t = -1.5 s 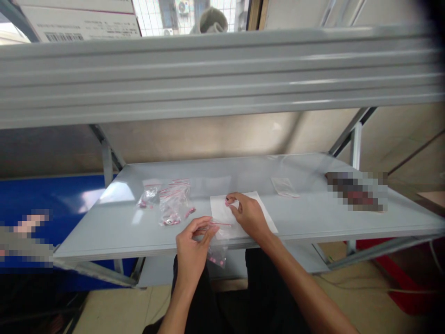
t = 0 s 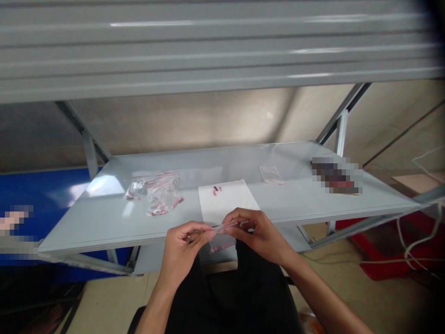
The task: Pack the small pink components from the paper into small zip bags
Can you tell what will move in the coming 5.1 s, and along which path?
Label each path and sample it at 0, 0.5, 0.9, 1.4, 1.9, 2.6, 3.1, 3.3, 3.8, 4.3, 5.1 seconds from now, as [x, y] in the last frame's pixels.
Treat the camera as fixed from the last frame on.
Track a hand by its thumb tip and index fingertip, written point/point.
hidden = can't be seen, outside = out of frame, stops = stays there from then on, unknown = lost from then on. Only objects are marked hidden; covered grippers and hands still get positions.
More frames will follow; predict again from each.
small clear zip bag: [222, 238] [221, 251] [218, 250] [221, 250] [215, 243] [213, 250] [217, 243] [205, 231] hidden hidden hidden
small clear zip bag: [270, 173] [270, 173] [270, 173] [270, 173] [270, 173] [270, 173] [270, 173] [270, 173] [264, 176] [199, 234] [199, 238]
left hand: [215, 232]/[214, 232] [216, 239]/[215, 242] [214, 235]/[214, 241] [214, 236]/[214, 240] [211, 233]/[210, 237] [213, 237]/[212, 242] [209, 236]/[210, 243] [185, 217]/[186, 215] [159, 191]/[147, 175] [199, 220]/[200, 208] [203, 223]/[198, 210]
right hand: [224, 231]/[222, 229] [220, 241]/[219, 246] [219, 238]/[216, 244] [219, 239]/[218, 244] [218, 234]/[217, 240] [217, 242]/[214, 249] [222, 237]/[218, 252] [233, 219]/[228, 219] [275, 184]/[270, 181] [223, 194]/[220, 195] [211, 201]/[205, 201]

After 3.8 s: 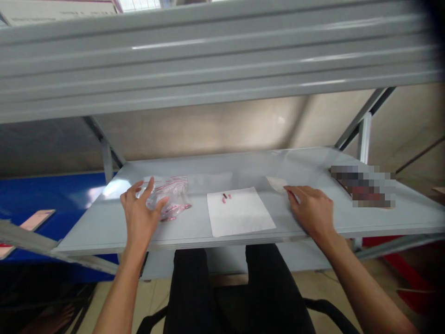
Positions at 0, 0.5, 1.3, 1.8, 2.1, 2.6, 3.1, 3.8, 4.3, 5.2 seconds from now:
small clear zip bag: [278, 185] [207, 244] [207, 249] [218, 253] [220, 253] [216, 249] [209, 248] [208, 244] [207, 246] [210, 248]
left hand: [170, 197]/[159, 182] [208, 229]/[210, 216] [212, 232]/[207, 219] [226, 244]/[221, 223] [227, 242]/[223, 223] [222, 241]/[220, 225] [214, 236]/[211, 221] stops
right hand: [290, 193]/[284, 190] [233, 203]/[230, 204] [221, 210]/[214, 209] [221, 235]/[220, 240] [233, 209]/[229, 212] [226, 200]/[223, 200] [226, 200]/[223, 202] [219, 213]/[216, 216] [227, 204]/[222, 198] [227, 204]/[221, 198]

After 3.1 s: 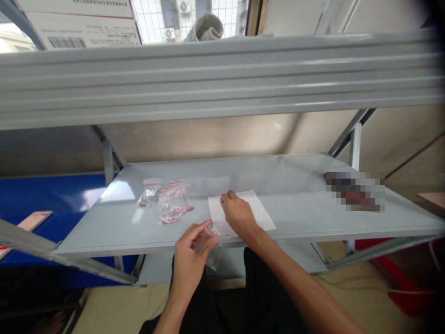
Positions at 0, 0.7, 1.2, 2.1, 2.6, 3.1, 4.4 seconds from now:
right hand: [227, 203]/[223, 205] [222, 216]/[218, 218] [228, 207]/[223, 201] [228, 207]/[222, 201] [218, 223]/[213, 213] [232, 201]/[230, 194] [217, 237]/[209, 225]

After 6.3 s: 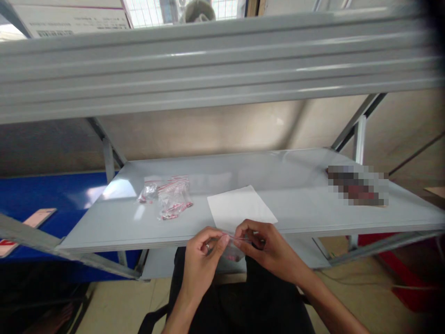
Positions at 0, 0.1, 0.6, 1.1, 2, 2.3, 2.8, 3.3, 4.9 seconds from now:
small clear zip bag: [233, 248] [233, 253] [231, 259] [234, 257] [236, 253] [237, 257] [236, 258] [209, 245] hidden
left hand: [230, 237]/[231, 242] [230, 238]/[231, 244] [229, 239]/[228, 244] [231, 241]/[231, 247] [230, 243]/[233, 247] [230, 245]/[235, 247] [235, 248]/[234, 248] [197, 224]/[200, 224] unknown
right hand: [234, 242]/[235, 245] [233, 244]/[235, 249] [234, 246]/[236, 253] [237, 245]/[238, 252] [243, 240]/[245, 253] [240, 243]/[242, 255] [236, 246]/[236, 257] [241, 235]/[230, 241] [239, 236]/[235, 253]

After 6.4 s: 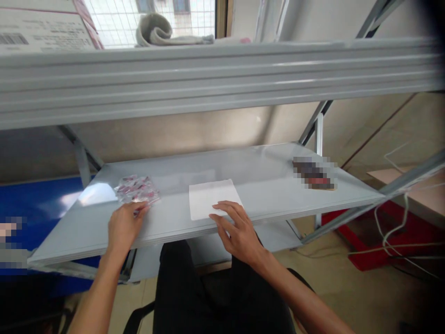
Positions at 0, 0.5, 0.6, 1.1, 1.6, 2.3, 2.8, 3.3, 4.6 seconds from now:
small clear zip bag: [141, 208] [143, 209] [153, 210] [170, 209] [179, 201] [179, 202] [182, 195] [190, 188] [201, 182]
left hand: [145, 207]/[145, 205] [152, 208]/[153, 204] [158, 207]/[155, 202] [173, 209]/[169, 207] [178, 213]/[179, 211] [179, 215]/[183, 216] [176, 200]/[177, 205] [181, 192]/[176, 186] [191, 181]/[191, 176]
right hand: [222, 224]/[209, 217] [215, 226]/[203, 224] [203, 219]/[193, 218] [177, 214]/[176, 219] [180, 205]/[176, 209] [181, 209]/[180, 215] [190, 198]/[191, 201] [200, 184]/[195, 190] [211, 186]/[211, 183]

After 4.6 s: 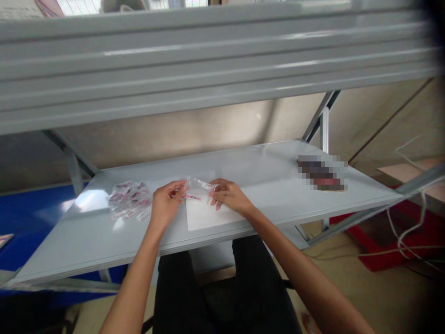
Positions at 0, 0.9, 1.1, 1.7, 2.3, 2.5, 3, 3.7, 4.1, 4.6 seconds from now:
small clear zip bag: [197, 188] [199, 193] [199, 194] [200, 192] [202, 193] [202, 192] [202, 193] [250, 181] [246, 182] [246, 182]
small clear zip bag: hidden hidden hidden hidden hidden hidden hidden hidden [141, 208] [207, 239]
left hand: [186, 188]/[187, 182] [189, 186]/[185, 183] [187, 185]/[186, 182] [189, 189]/[184, 180] [196, 199]/[194, 189] [195, 198]/[193, 187] [194, 206]/[196, 195] [171, 213]/[177, 204] [146, 214]/[146, 211] [202, 262]/[206, 246]
right hand: [208, 194]/[209, 188] [208, 197]/[211, 199] [210, 196]/[210, 199] [209, 194]/[211, 197] [209, 195]/[210, 198] [210, 193]/[210, 196] [212, 191]/[212, 194] [258, 182]/[259, 176] [239, 194]/[234, 194] [205, 250]/[207, 264]

